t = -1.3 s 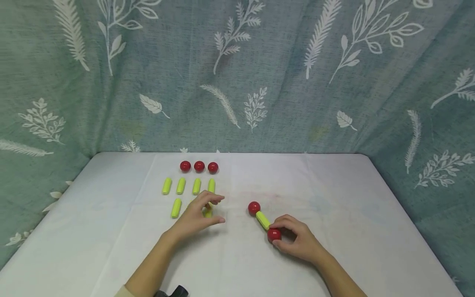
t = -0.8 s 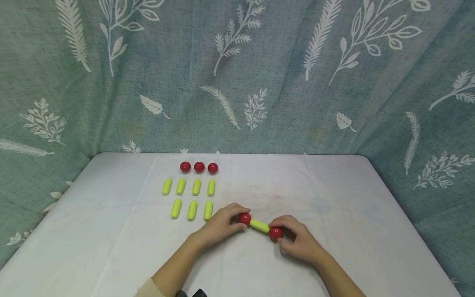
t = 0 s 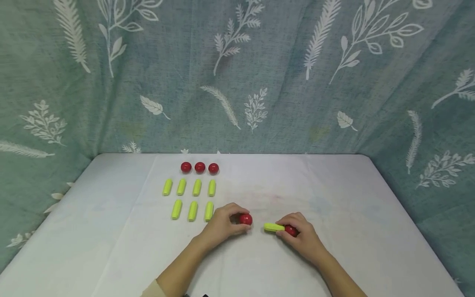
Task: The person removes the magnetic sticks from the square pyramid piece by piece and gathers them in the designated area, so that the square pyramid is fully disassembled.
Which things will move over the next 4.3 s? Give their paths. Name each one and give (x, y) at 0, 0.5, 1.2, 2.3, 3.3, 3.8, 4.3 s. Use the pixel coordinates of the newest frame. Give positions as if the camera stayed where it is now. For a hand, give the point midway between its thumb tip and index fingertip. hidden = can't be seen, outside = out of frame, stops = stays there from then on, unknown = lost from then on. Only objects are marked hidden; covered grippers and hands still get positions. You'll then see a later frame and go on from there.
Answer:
red magnetic ball: (246, 219) (220, 193) (185, 168) (170, 167) stops
left hand: (243, 221) (215, 192) (181, 166) (162, 167) (157, 163) (174, 164) (211, 183)
right hand: (266, 229) (267, 228) (267, 228) (266, 229) (266, 230) (267, 231) (277, 234)

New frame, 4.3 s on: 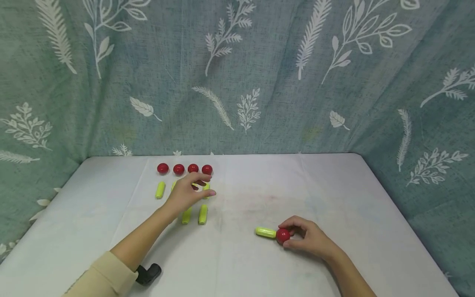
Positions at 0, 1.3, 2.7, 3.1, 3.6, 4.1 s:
yellow-green magnetic stick: (266, 233) (262, 235) (173, 222) (153, 213) (153, 212) hidden
red magnetic ball: (283, 236) (278, 236) (257, 202) (245, 186) (228, 171) hidden
left hand: (205, 185) (259, 237) (168, 220) (147, 211) (146, 208) unknown
right hand: (272, 235) (268, 236) (247, 201) (234, 185) (218, 171) unknown

